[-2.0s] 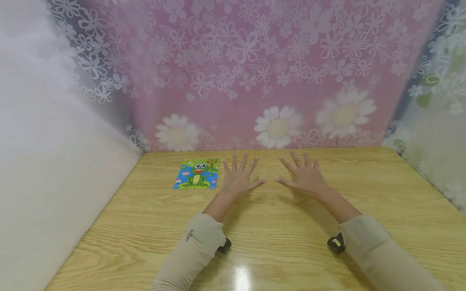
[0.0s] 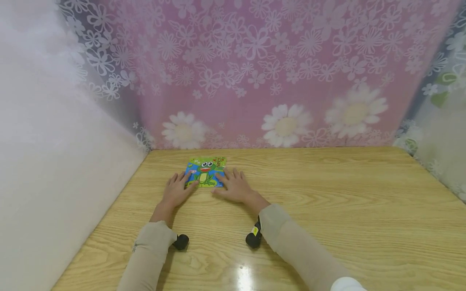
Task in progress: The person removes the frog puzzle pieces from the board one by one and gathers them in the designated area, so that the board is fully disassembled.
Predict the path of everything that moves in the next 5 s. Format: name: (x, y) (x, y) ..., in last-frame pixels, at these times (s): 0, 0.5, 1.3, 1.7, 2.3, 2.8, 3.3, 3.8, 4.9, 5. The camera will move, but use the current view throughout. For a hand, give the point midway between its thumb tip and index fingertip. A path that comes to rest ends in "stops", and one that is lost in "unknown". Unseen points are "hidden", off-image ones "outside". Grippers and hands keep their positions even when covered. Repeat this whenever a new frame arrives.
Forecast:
frog puzzle board: (205, 173) (206, 174) (212, 181) (216, 185) (220, 190) (225, 195) (229, 199) (231, 204) (235, 212) (235, 212)
green and blue corner puzzle piece: (195, 163) (196, 164) (200, 171) (205, 175) (208, 179) (212, 182) (217, 186) (219, 191) (221, 198) (222, 198)
frog eyes puzzle piece: (207, 163) (208, 164) (213, 171) (217, 174) (222, 178) (226, 183) (231, 186) (233, 190) (236, 197) (236, 198)
fruit tree puzzle piece: (219, 163) (220, 163) (226, 170) (230, 173) (235, 177) (240, 181) (244, 185) (247, 190) (251, 197) (252, 197)
left hand: (199, 176) (200, 179) (206, 189) (210, 193) (214, 199) (217, 203) unknown
right hand: (219, 181) (220, 183) (229, 190) (233, 195) (238, 202) (244, 207) (249, 212) (253, 218) (258, 227) (256, 224)

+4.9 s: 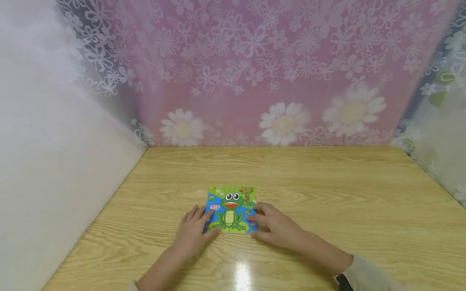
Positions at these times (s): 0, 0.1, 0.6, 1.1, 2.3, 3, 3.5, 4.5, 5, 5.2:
green and blue corner puzzle piece: (218, 195) (218, 195) (218, 195) (218, 195) (218, 194) (218, 194) (219, 193) (238, 189) (257, 189) (262, 191)
left hand: (222, 217) (221, 214) (220, 201) unknown
right hand: (253, 224) (251, 221) (230, 198) (223, 192) (225, 189) (224, 192) (224, 192) (244, 188) (263, 187) (268, 189)

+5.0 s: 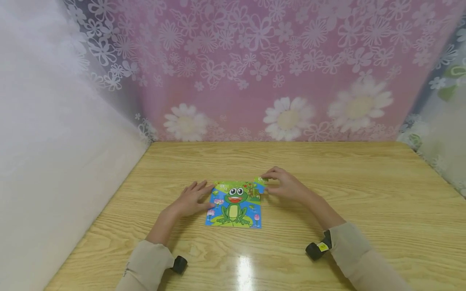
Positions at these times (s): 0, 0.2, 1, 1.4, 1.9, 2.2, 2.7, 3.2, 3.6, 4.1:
green and blue corner puzzle piece: (261, 184) (266, 187) (272, 190) stops
right hand: (267, 183) (272, 185) (278, 187) (279, 189) (279, 189) (278, 188) (254, 187) (239, 189) stops

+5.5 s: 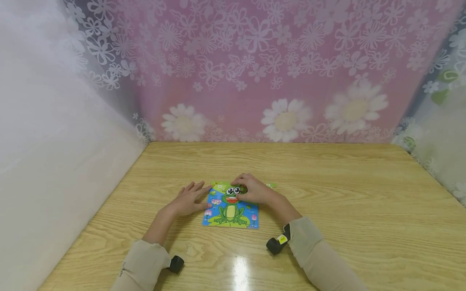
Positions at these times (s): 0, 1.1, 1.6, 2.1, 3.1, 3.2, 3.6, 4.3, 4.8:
frog eyes puzzle piece: (236, 189) (242, 188) (256, 186) (273, 185) (292, 189) stops
right hand: (238, 190) (246, 188) (260, 186) (278, 185) (296, 190) stops

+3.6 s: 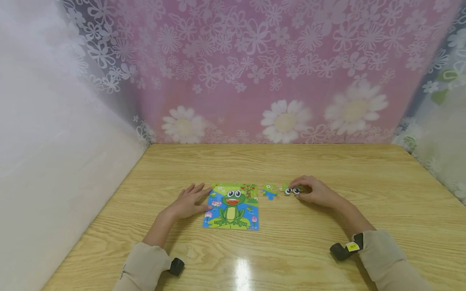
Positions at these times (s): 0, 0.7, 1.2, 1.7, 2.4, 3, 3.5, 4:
right hand: (296, 192) (296, 192) (297, 192) (292, 188) (255, 191) (251, 190) stops

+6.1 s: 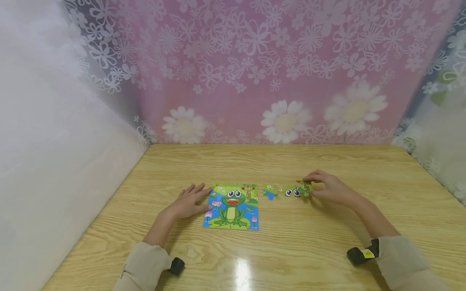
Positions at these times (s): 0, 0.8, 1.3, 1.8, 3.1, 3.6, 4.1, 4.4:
fruit tree puzzle piece: (304, 188) (315, 193) stops
right hand: (310, 186) (320, 192) (320, 193) (306, 189) (226, 198) (224, 203) stops

